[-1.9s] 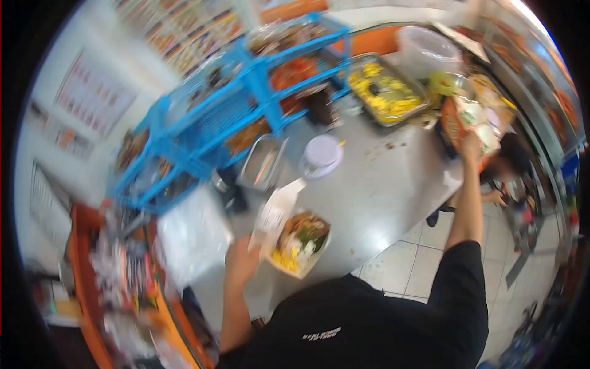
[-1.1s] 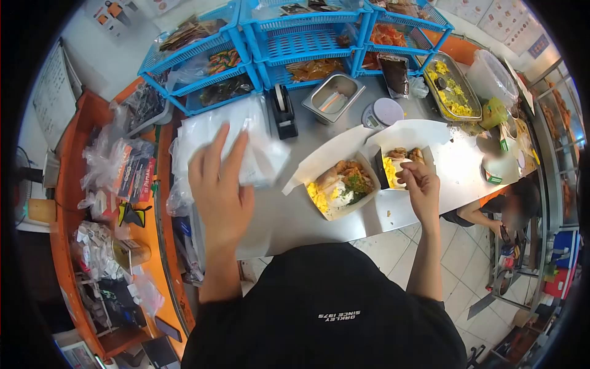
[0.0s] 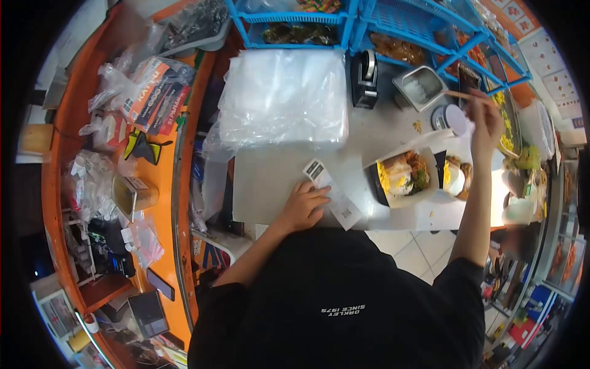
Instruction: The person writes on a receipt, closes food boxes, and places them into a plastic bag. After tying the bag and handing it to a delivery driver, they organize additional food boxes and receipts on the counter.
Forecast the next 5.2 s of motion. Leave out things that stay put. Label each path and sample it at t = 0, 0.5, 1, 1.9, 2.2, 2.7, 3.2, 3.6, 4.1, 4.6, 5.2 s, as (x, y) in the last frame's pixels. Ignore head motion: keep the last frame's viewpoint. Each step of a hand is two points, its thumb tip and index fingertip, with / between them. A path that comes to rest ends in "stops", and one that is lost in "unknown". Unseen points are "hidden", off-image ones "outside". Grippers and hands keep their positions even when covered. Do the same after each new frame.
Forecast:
orange pencil: (466, 96) (366, 217) (355, 200) (363, 203) (360, 203) (379, 223) (439, 206) (378, 220) (352, 207) stops
left hand: (322, 207)/(327, 198) (327, 204)/(326, 182) (333, 206)/(330, 177) (333, 209)/(332, 178) stops
right hand: (476, 96)/(469, 97) (378, 204)/(363, 203) (338, 188)/(342, 188) (345, 190)/(349, 190) (340, 191)/(344, 194) (378, 201)/(383, 201) (448, 181)/(449, 180) (364, 198)/(365, 199) (337, 194)/(343, 198) (339, 197)/(347, 203) (341, 198)/(345, 202)

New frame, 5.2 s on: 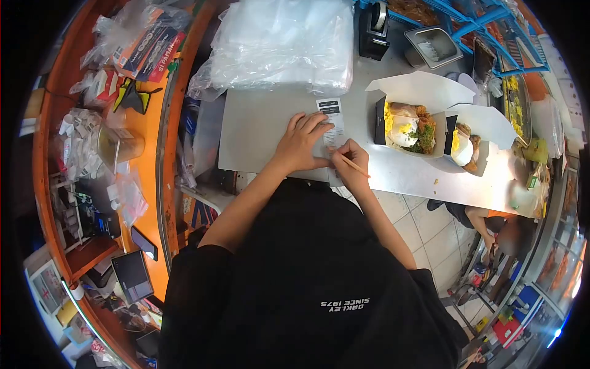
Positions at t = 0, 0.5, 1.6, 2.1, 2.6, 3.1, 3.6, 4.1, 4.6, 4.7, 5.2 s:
orange Mang Katsu box with rice and greens: (410, 125) (410, 125) (383, 139) (380, 145) (368, 140) (371, 144) (374, 143) (372, 128) (383, 129) stops
white paper receipt: (333, 137) (333, 143) (326, 124) stops
orange pencil: (351, 163) (356, 144) (334, 129) stops
left hand: (332, 162)/(332, 125) (327, 145)/(330, 122) (387, 76)/(392, 75) (369, 126)/(370, 116) (351, 127)/(336, 122) (341, 157)/(359, 149) (365, 164)/(367, 152) (370, 152)/(371, 146) (377, 153)/(389, 141) (377, 154)/(390, 143) (383, 155)/(378, 149)
right hand: (339, 149)/(344, 153) (353, 144)/(356, 149) (448, 121)/(456, 108) (422, 158)/(422, 152) (403, 156)/(419, 155) (394, 181)/(405, 161) (392, 53)/(392, 52) (382, 49)/(382, 55) (390, 162)/(424, 153) (383, 161)/(420, 155) (426, 160)/(439, 150)

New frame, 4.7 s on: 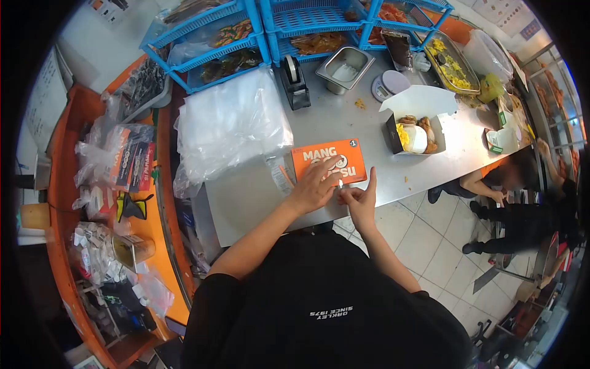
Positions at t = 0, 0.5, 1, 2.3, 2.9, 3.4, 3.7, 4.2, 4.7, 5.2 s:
orange Mang Katsu box with rice and greens: (329, 163) (329, 164) (333, 162) (299, 176) stops
orange Mang Katsu box with rice and chicken: (415, 133) (415, 133) (393, 138) (332, 160) (331, 161) (336, 162) (335, 165) (338, 165) (334, 164) (332, 161)
left hand: (334, 186)/(339, 172) (340, 184)/(333, 182) (364, 163)/(358, 149) (306, 103)/(306, 94) (300, 110)/(300, 112) (308, 170)/(289, 164) (310, 169)/(288, 169) (309, 174)/(305, 151) (337, 199)/(329, 180) (341, 185)/(334, 182)
right hand: (343, 189)/(373, 167) (379, 169)/(386, 154) (425, 134)/(437, 128) (375, 100)/(376, 89) (374, 106)/(369, 100) (368, 159)/(376, 136) (366, 157)/(382, 137) (374, 171)/(370, 147) (370, 175)/(363, 162) (293, 82)/(296, 86)

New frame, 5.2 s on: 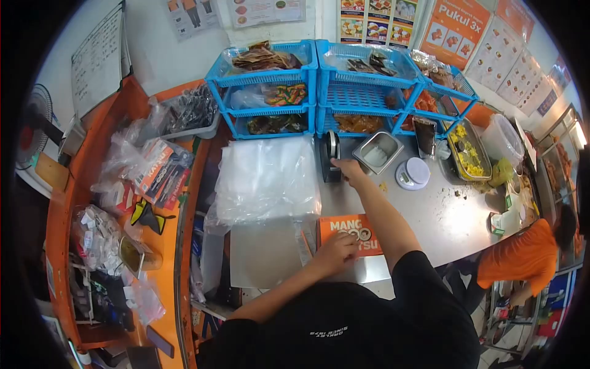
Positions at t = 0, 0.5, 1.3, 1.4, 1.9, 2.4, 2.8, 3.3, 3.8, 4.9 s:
white paper receipt: (301, 240) (301, 240) (301, 240) (301, 240) (301, 240) (301, 240) (297, 251) (285, 245) (286, 249) (303, 251)
orange pencil: (305, 242) (305, 242) (305, 242) (305, 242) (305, 242) (305, 242) (303, 249) (290, 242) (304, 261) (410, 255)
white 'joy in every bite' nugget box: hidden hidden hidden hidden hidden hidden hidden hidden (397, 225) (416, 221)
left hand: (355, 258)/(349, 255) (356, 257)/(350, 254) (355, 256)/(363, 247) (354, 256)/(361, 247) (285, 223)/(283, 221) (287, 242)/(293, 232) (299, 261)/(293, 239) (292, 263)/(285, 241) (293, 264)/(284, 242) (298, 261)/(296, 241)
right hand: (331, 157)/(332, 161) (337, 172)/(342, 175) (366, 254)/(391, 236) (364, 255)/(388, 235) (367, 258)/(370, 263) (356, 253)/(360, 245) (308, 281)/(308, 270) (300, 254)/(302, 242) (295, 257)/(295, 256) (413, 252)/(419, 245)

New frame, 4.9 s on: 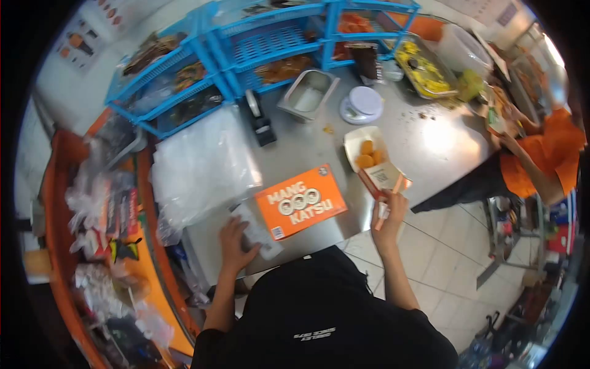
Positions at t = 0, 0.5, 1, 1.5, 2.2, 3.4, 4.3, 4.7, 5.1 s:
white paper receipt: (256, 232) (253, 228) (253, 228) (253, 228) (253, 228) (253, 228) (237, 238) stops
orange pencil: (376, 205) (388, 202) (386, 201) (385, 199) (384, 195) (393, 213) (278, 241) (278, 238) (307, 172)
white 'joy in every bite' nugget box: (373, 161) (354, 166) (358, 166) (352, 165) (355, 161) (353, 167) stops
orange sauce sachet: hidden (183, 78) (209, 85) (326, 157) stops
left hand: (258, 241)/(247, 222) (187, 73)/(184, 70) (211, 82)/(213, 79) (252, 97)/(251, 99) (206, 60)/(196, 63) (226, 229)/(218, 225) (256, 252)/(237, 224) (255, 252)/(237, 224) (250, 244)/(233, 220)
right hand: (379, 201)/(383, 191) (377, 198)/(379, 195) (379, 197)/(380, 192) (375, 193)/(375, 190) (377, 189)/(381, 182) (407, 216)/(385, 194) (253, 244)/(255, 244) (253, 237)/(253, 238) (262, 176)/(271, 178)

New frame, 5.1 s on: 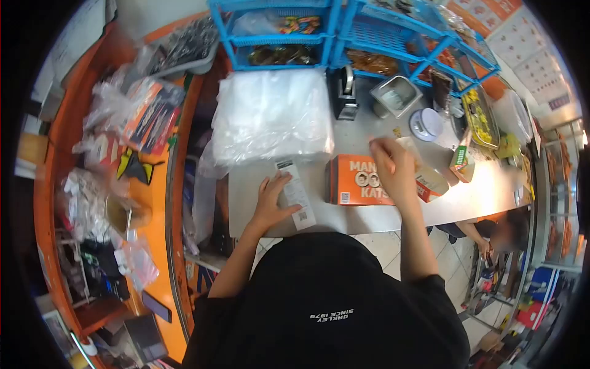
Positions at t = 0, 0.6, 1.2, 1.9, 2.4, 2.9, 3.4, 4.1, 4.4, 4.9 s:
orange Mang Katsu box with rice and chicken: (365, 181) (389, 183) (428, 188) stops
white paper receipt: (295, 194) (311, 200) stops
orange pencil: (387, 159) (391, 98) stops
white 'joy in every bite' nugget box: (424, 175) (415, 170) (412, 166) (375, 168) (359, 178) (364, 180) (381, 177) (360, 176) (317, 160) (261, 165)
left hand: (298, 206)/(289, 176) (379, 170)/(379, 151) (417, 165)/(415, 152) (376, 131)/(379, 95) (339, 198)/(346, 181) (355, 207)/(365, 177) (396, 208)/(417, 169) (362, 214)/(366, 159) (333, 191)/(312, 151) (278, 195)/(250, 161)
right hand: (376, 143)/(376, 148) (437, 182)/(454, 183) (422, 180)/(424, 179) (404, 149)/(415, 136) (390, 191)/(385, 172) (399, 196)/(392, 175) (387, 200)/(417, 169) (387, 176)/(389, 163) (361, 107)/(360, 104) (348, 103)/(347, 106)

